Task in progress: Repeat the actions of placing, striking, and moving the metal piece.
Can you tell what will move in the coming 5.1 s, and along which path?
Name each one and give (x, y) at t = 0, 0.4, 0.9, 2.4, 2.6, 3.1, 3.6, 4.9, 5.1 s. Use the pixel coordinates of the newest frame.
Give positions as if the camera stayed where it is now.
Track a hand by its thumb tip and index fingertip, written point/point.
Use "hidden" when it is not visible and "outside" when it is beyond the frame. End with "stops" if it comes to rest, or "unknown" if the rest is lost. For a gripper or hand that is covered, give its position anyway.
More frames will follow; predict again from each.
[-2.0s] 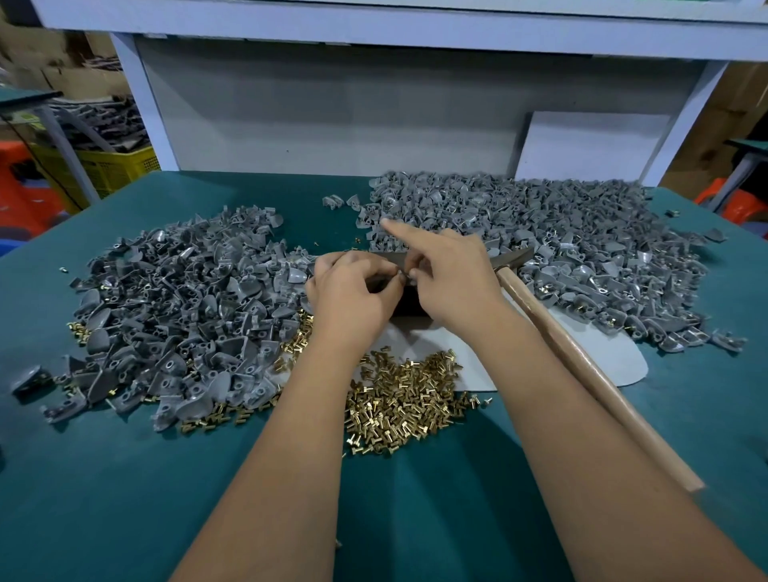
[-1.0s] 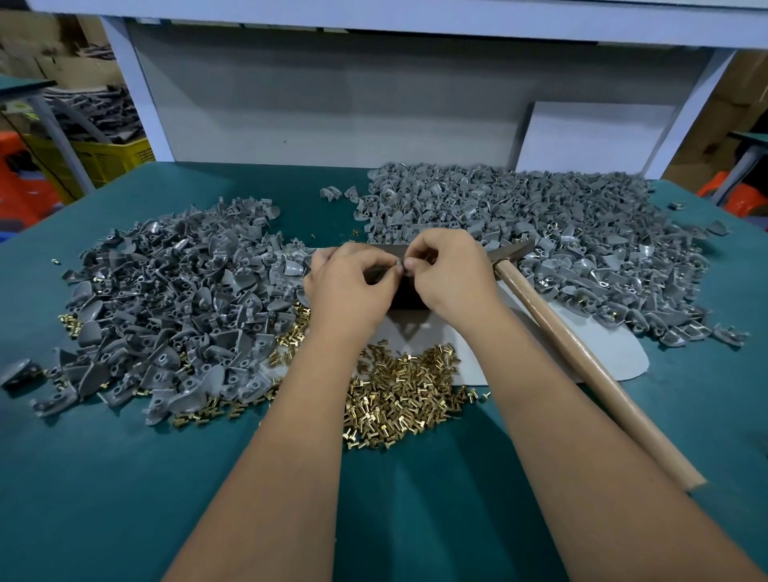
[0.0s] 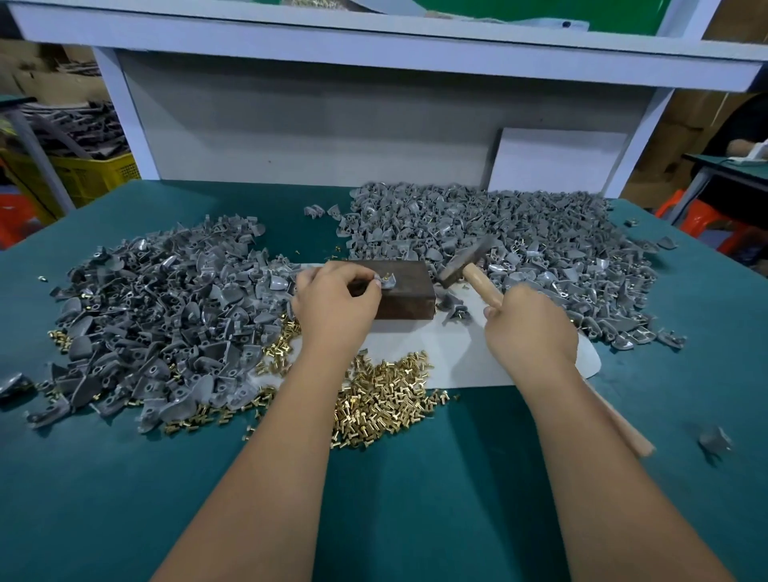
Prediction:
hammer with wooden handle: (518, 328) (517, 270) (517, 285) (510, 265) (517, 285) (503, 282) (505, 320) (516, 331) (516, 331)
left hand: (375, 275)/(378, 275) (374, 270)/(373, 269) (375, 270)/(374, 271) (375, 270)/(371, 268) (373, 270)/(371, 267) (374, 269)/(375, 268) (378, 267)/(381, 266) (293, 291)/(287, 256) (288, 306)/(290, 288)
right hand: (498, 308)/(511, 313) (457, 241)/(438, 203) (454, 264)/(425, 229) (460, 228)/(439, 182) (451, 256)/(423, 217) (478, 252)/(461, 224) (478, 289)/(482, 280) (346, 321)/(341, 314) (324, 339)/(334, 329)

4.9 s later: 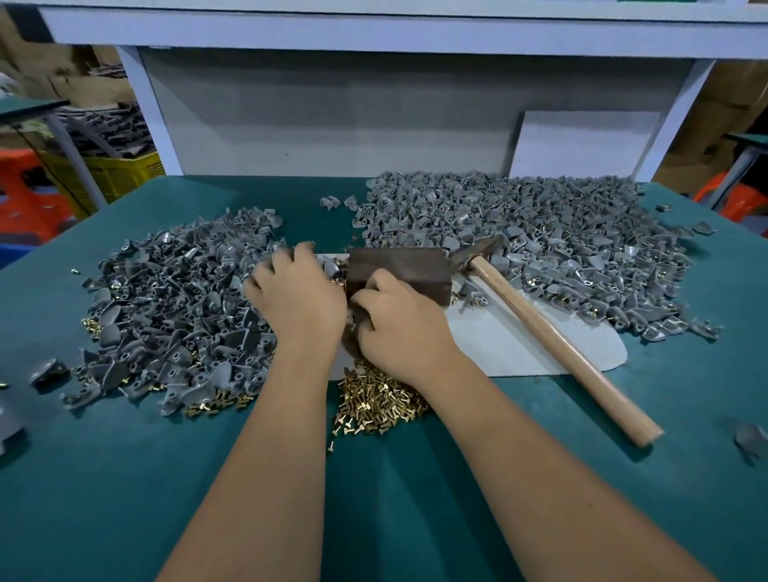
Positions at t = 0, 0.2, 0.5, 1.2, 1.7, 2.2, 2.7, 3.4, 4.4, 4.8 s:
small gray metal piece: hidden hidden hidden (383, 261) (390, 269) (397, 265) (397, 264) (406, 268) (399, 269) (400, 270)
left hand: (309, 281)/(303, 247) (305, 296)/(306, 279) (307, 288)/(311, 283) (368, 266)/(379, 265) (367, 256)/(376, 249) (382, 264)/(392, 249) (380, 263)/(396, 247) (390, 266)/(394, 252) (396, 270)/(402, 269) (394, 268)/(402, 267)
right hand: (361, 311)/(356, 303) (340, 328)/(349, 318) (349, 323)/(352, 320) (422, 266)/(414, 255) (417, 266)/(411, 262) (416, 270)/(408, 266) (415, 269)/(408, 266) (421, 261)/(414, 258) (404, 261)/(399, 262) (403, 261)/(398, 264)

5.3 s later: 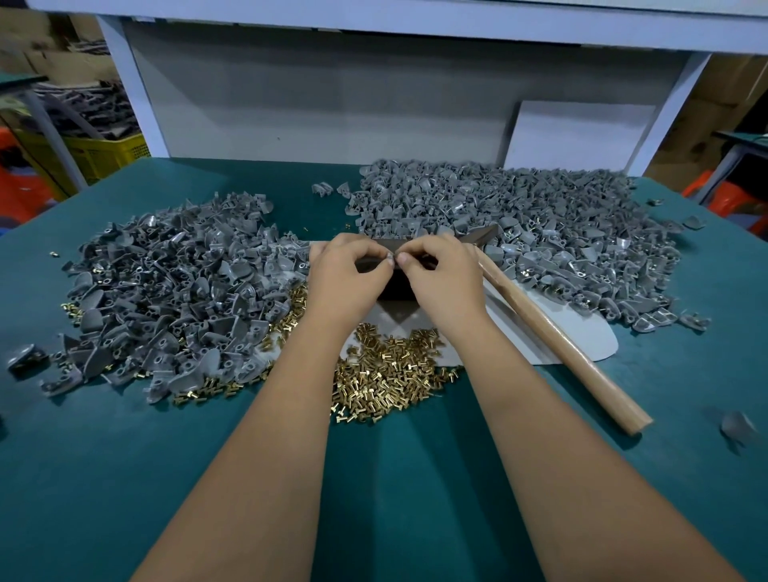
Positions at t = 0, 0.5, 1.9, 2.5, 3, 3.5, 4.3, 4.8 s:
hammer with wooden handle: (527, 312) (527, 312) (527, 312) (527, 312) (525, 307) (539, 276) (537, 268) (527, 242)
right hand: (400, 251)/(392, 253) (400, 248)/(395, 251) (397, 248)/(395, 257) (399, 250)/(396, 257) (498, 279)/(520, 280) (483, 242)/(474, 229) (467, 243)/(444, 208) (469, 205)/(449, 152)

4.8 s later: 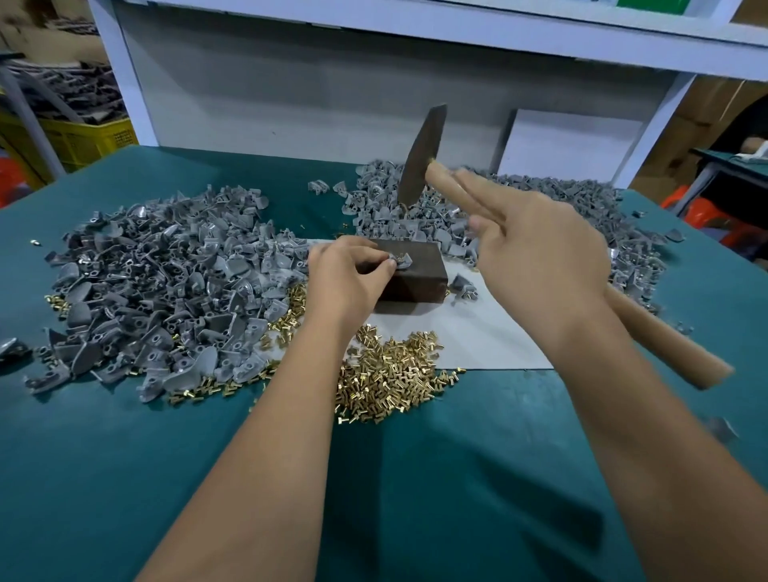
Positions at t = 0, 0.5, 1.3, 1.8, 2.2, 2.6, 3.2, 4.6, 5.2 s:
hammer with wooden handle: (539, 251) (535, 294) (533, 322) (533, 322) (533, 322) (533, 322) (534, 325) (544, 248) (534, 259)
right hand: (476, 212)/(459, 159) (474, 251)/(446, 195) (426, 238)/(415, 248) (400, 245)/(404, 258) (408, 250)/(409, 261) (413, 248)/(410, 247) (492, 289)/(515, 282) (461, 190)/(448, 172) (461, 237)/(424, 191)

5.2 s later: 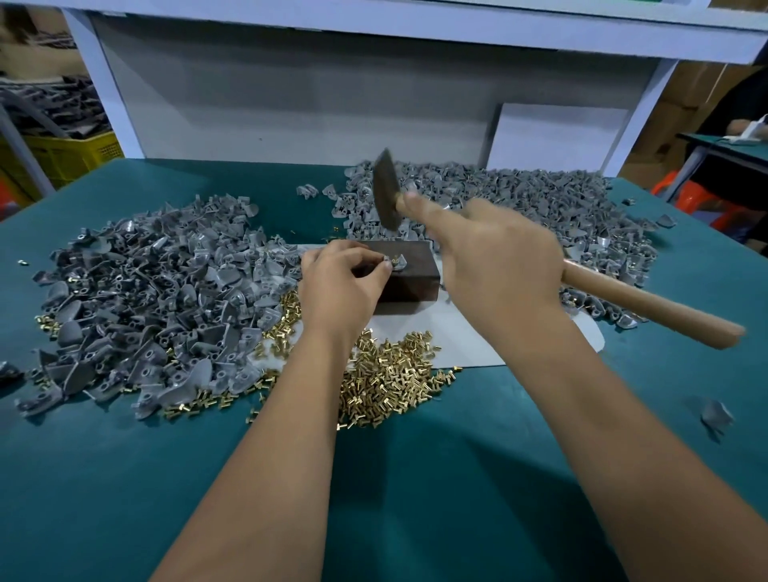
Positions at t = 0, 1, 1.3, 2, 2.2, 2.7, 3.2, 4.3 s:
hammer with wooden handle: (521, 254) (515, 265) (509, 265) (543, 309) (544, 313) (543, 317) (543, 317) (540, 307)
right hand: (449, 235)/(409, 191) (439, 233)/(413, 206) (437, 236)/(407, 208) (506, 267)/(505, 281) (501, 270)/(504, 285) (404, 232)/(406, 254) (401, 237)/(405, 235) (495, 272)/(508, 274)

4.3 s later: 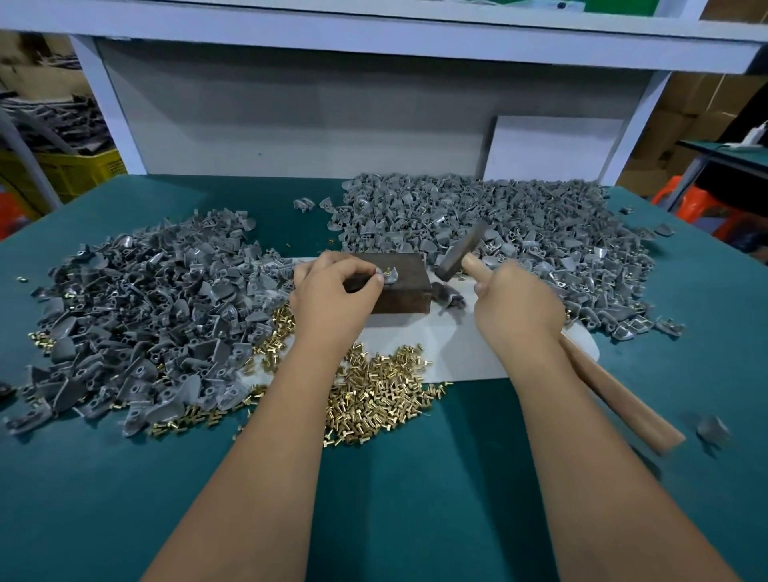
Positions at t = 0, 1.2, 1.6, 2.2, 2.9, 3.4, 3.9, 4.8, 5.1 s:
hammer with wooden handle: (532, 319) (497, 273) (521, 329) (517, 334) stops
left hand: (380, 269)/(380, 269) (379, 269)/(380, 269) (374, 264)/(379, 266) (375, 265)/(381, 270) (359, 262)/(372, 250) (347, 256)/(359, 232) (273, 300)/(288, 287) (273, 297)/(286, 277) (277, 299)/(285, 293)
right hand: (488, 284)/(501, 286) (451, 238)/(435, 190) (484, 287)/(488, 280) (435, 262)/(440, 251) (386, 239)/(395, 236) (378, 266)/(377, 238) (341, 326)/(338, 322) (337, 328)/(332, 323) (342, 304)/(331, 300)

